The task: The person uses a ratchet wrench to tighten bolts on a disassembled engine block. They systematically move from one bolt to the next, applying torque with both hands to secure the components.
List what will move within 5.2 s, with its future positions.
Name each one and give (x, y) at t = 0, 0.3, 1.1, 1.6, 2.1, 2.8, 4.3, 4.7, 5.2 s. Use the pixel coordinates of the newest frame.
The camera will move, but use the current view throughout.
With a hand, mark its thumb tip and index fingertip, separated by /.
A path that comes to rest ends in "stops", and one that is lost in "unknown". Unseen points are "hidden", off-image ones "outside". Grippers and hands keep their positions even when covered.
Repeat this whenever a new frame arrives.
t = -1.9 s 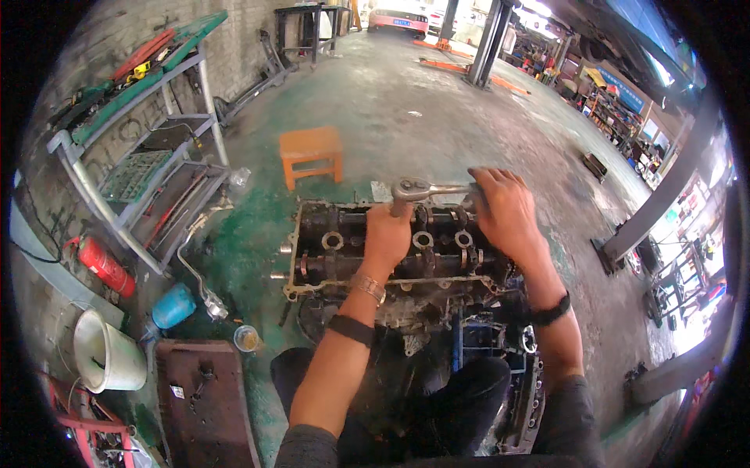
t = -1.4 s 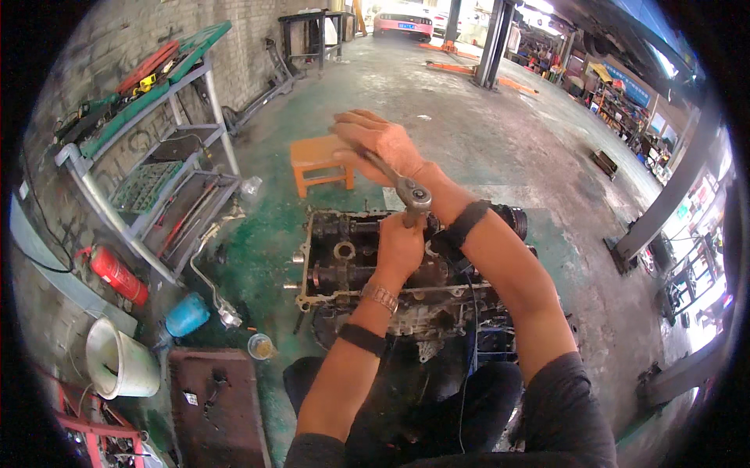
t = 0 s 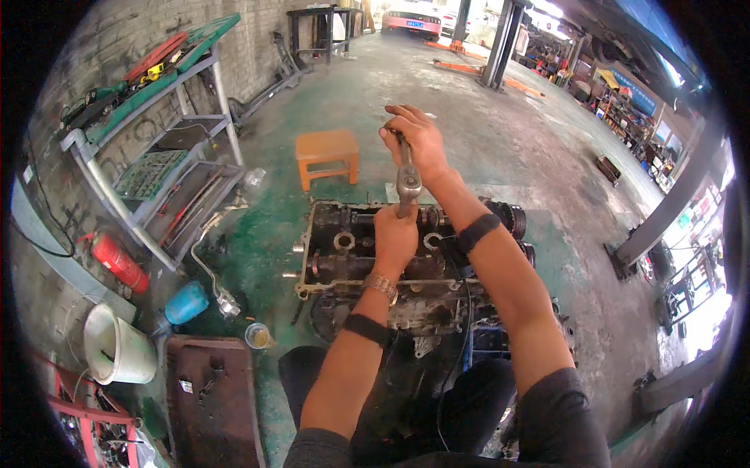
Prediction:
ratchet wrench with extension bar: (407, 167) (419, 171) (447, 215) (464, 210) (454, 182) (404, 162) (419, 171) (431, 175) (443, 192)
left hand: (415, 196)/(404, 221) (418, 198)/(406, 219) (420, 203)/(413, 224) (434, 204)/(419, 227) (429, 198)/(417, 218) (412, 196)/(406, 224) (413, 197)/(406, 224) (413, 201)/(403, 228) (414, 206)/(404, 229)
right hand: (383, 132)/(387, 126) (417, 138)/(423, 133) (480, 300)/(507, 258) (503, 262)/(510, 234) (479, 183)/(474, 160) (374, 146)/(379, 130) (414, 142)/(434, 151) (436, 153)/(454, 164) (464, 191)/(484, 196)

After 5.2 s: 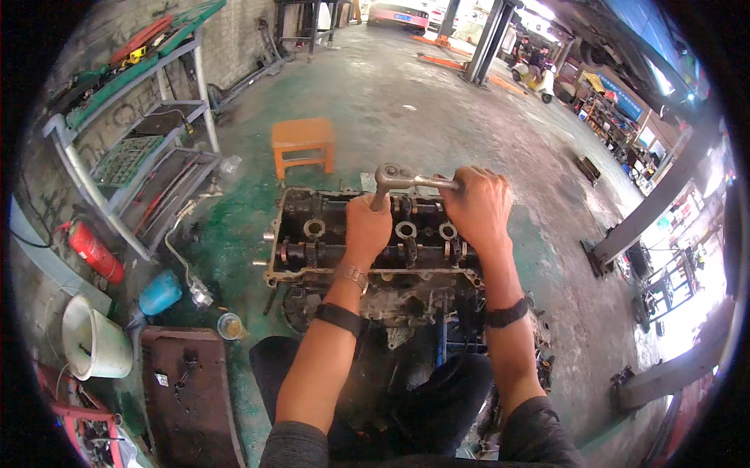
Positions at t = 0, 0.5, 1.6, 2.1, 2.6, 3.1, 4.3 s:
ratchet wrench with extension bar: (417, 180) (413, 201) (377, 160) (357, 148) (358, 151) (357, 151) (368, 153)
left hand: (387, 194)/(376, 217) (388, 196)/(380, 216) (387, 175)/(383, 197) (380, 163)/(376, 190) (372, 162)/(370, 193) (370, 163)/(366, 196) (362, 163)/(360, 190)
right hand: (439, 180)/(459, 186) (453, 255)/(464, 216) (370, 132)/(373, 115) (328, 133)/(337, 117) (339, 127)/(356, 124) (344, 125)/(358, 125) (388, 142)/(397, 134)

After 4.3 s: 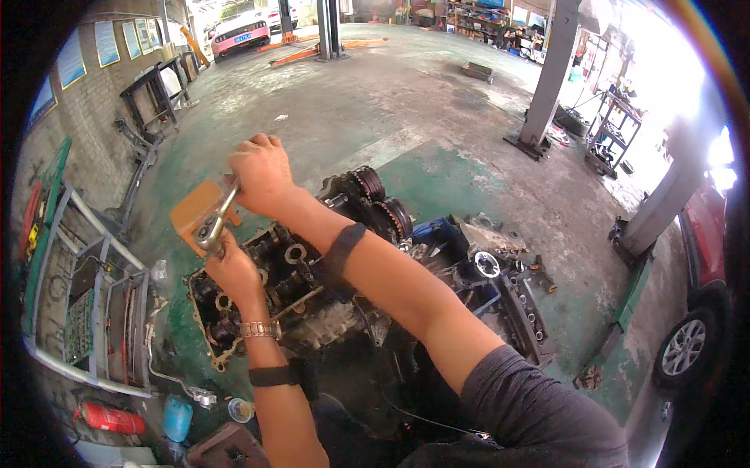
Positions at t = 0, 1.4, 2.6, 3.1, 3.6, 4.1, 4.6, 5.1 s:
ratchet wrench with extension bar: (221, 211) (241, 239) (243, 221) (204, 220) (193, 226) (196, 218) (208, 218) (213, 216)
left hand: (219, 225)/(236, 246) (222, 241)/(225, 242) (226, 232)/(229, 236) (227, 228)/(242, 254) (220, 233)/(239, 260) (218, 234)/(237, 259) (225, 232)/(243, 260) (224, 232)/(243, 257)
right hand: (234, 187)/(237, 174) (315, 271)/(320, 219) (304, 208)/(303, 188) (191, 209)/(186, 186) (173, 224)/(176, 199) (191, 202)/(195, 186) (193, 197)/(199, 186) (207, 189)/(210, 176)

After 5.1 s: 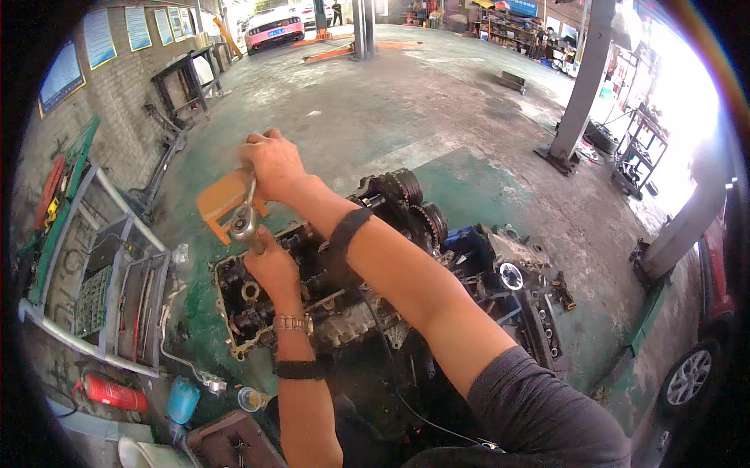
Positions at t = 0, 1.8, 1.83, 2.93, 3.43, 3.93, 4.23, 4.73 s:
ratchet wrench with extension bar: (247, 205) (264, 225) (265, 225) (216, 210) stops
left hand: (259, 222)/(275, 249) (246, 221)/(258, 245) (245, 220)/(259, 245) (253, 223)/(265, 246) stops
right hand: (243, 178)/(246, 166) (341, 243)/(359, 211) (341, 244)/(358, 213) (215, 198)/(208, 182) (197, 213)/(204, 189) (208, 198)/(217, 183) (209, 195)/(217, 183) (214, 192)/(219, 182)

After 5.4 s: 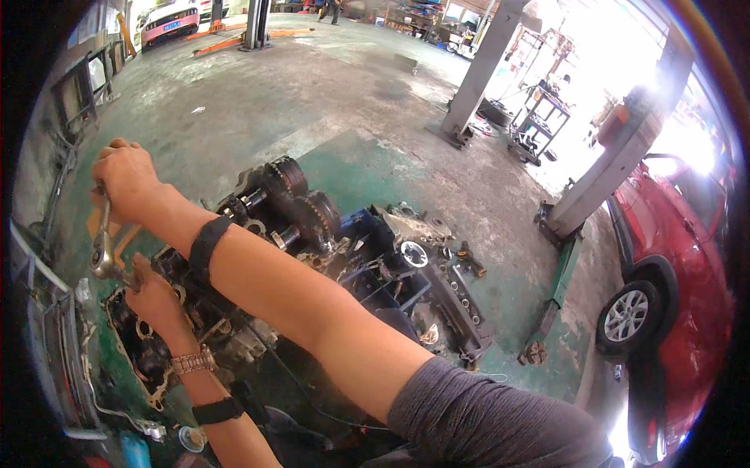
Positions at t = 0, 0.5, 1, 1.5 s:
ratchet wrench with extension bar: (103, 234) (109, 232) (120, 223) (121, 222)
right hand: (104, 199)/(108, 190) (116, 190)/(119, 181) (126, 181)/(132, 171) (132, 178)/(141, 167)

